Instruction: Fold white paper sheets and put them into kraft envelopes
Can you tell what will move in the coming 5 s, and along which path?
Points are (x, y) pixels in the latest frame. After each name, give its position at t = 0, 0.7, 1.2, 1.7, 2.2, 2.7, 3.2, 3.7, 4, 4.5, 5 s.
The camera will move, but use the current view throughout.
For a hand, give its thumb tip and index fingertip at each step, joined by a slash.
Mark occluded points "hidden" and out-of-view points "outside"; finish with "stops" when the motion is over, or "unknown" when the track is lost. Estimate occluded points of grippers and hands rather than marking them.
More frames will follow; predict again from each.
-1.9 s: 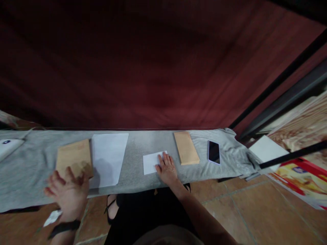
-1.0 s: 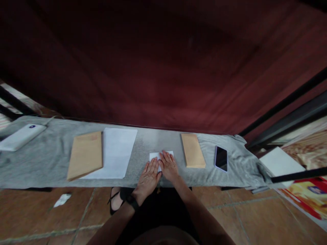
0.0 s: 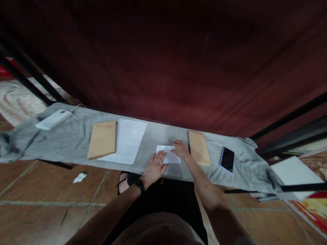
left hand: (165, 166)/(166, 154) (166, 165)/(166, 155) (163, 160)/(166, 151) (158, 159)/(157, 150) (157, 160)/(156, 150) (157, 160)/(157, 150) (157, 160)/(156, 150) (167, 163)/(168, 153) (167, 166)/(168, 155) (164, 169)/(168, 158) (166, 172)/(164, 158)
right hand: (171, 149)/(171, 147) (175, 167)/(169, 163) (164, 157)/(163, 150) (168, 158)/(170, 150) (173, 158)/(176, 151) (162, 158)/(164, 150) (169, 159)/(173, 150) (171, 159)/(175, 150) (172, 159)/(173, 151) (167, 170)/(168, 159) (173, 170)/(174, 160)

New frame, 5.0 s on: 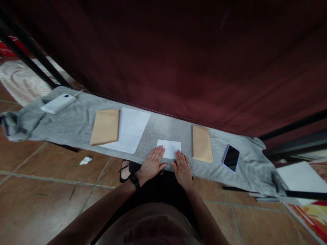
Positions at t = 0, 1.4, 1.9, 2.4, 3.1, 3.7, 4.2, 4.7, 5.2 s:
folded white paper: (169, 150) (169, 150) (169, 150) (169, 150) (169, 150) (169, 150) (169, 150) (169, 148) (175, 144)
kraft envelope: (105, 127) hidden (137, 144) (148, 154) (153, 162) (153, 176) (152, 176) (135, 157) (133, 157)
right hand: (174, 163)/(176, 153) (167, 153)/(168, 146) (155, 154)/(151, 153) (165, 157)/(162, 159) (171, 162)/(168, 163) unknown

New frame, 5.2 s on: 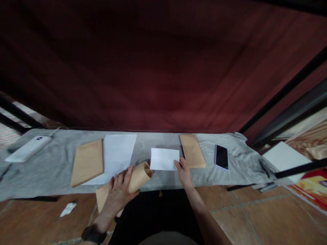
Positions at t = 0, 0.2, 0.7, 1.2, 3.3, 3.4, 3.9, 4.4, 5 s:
folded white paper: (165, 159) (160, 168) (160, 170) hidden hidden hidden hidden hidden hidden
kraft envelope: (124, 186) (123, 187) (130, 183) (141, 179) (156, 158) stops
left hand: (133, 189)/(130, 167) (133, 189)/(131, 167) (138, 188)/(137, 165) (148, 184)/(151, 163) (154, 171)/(153, 165) (152, 171)/(152, 163) (159, 153)/(159, 145) (161, 156)/(163, 149) (159, 181)/(161, 170)
right hand: (175, 162)/(173, 161) (172, 166)/(171, 169) (168, 169)/(167, 175) (164, 173)/(160, 176) unknown

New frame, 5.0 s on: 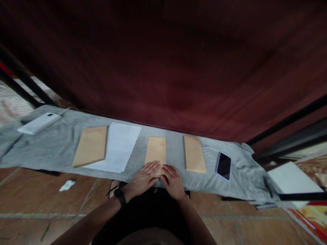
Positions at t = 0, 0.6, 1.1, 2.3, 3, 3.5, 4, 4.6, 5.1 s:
left hand: (156, 178)/(161, 167) (148, 172)/(152, 170) (146, 171)/(150, 171) (162, 159)/(167, 153) (153, 180)/(158, 170) (151, 175)/(156, 169) (151, 173)/(156, 169) (147, 170)/(145, 165) (159, 166)/(154, 170)
right hand: (163, 177)/(160, 169) (160, 177)/(156, 171) (163, 181)/(160, 171) (165, 181)/(163, 171) (155, 161)/(152, 154) (151, 159)/(146, 153) (152, 178)/(153, 167) (155, 181)/(158, 168) (159, 172)/(160, 163)

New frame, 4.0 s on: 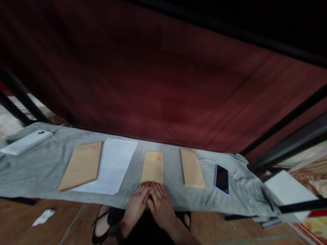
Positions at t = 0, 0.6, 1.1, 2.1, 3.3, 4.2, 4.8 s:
left hand: (148, 192)/(153, 188) (144, 189)/(141, 183) (158, 184)/(152, 189) (150, 183)/(148, 178) (166, 173)/(169, 164) (157, 210)/(161, 193) (159, 208)/(165, 192)
right hand: (150, 198)/(150, 184) (153, 202)/(156, 186) (157, 190)/(158, 180) (162, 196)/(160, 186) (157, 201)/(158, 187) (159, 194)/(155, 185) (156, 165)/(156, 157)

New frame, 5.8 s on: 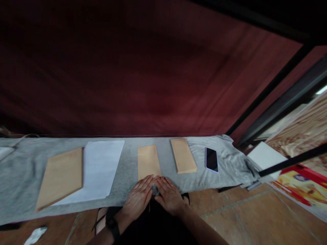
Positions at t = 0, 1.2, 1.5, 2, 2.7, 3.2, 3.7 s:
kraft envelope: (149, 164) (149, 165) (149, 165) (149, 164) (143, 153) (150, 162) (150, 166)
left hand: (151, 192)/(156, 180) (156, 195)/(160, 180) (155, 198)/(157, 183) (141, 192)/(148, 184) (145, 165)/(146, 165) (152, 176)/(151, 180) (154, 185)/(158, 194)
right hand: (155, 198)/(154, 182) (160, 191)/(156, 182) (156, 191)/(153, 180) (162, 185)/(159, 178) (159, 175)/(156, 165) (159, 186)/(154, 177) (161, 189)/(155, 178)

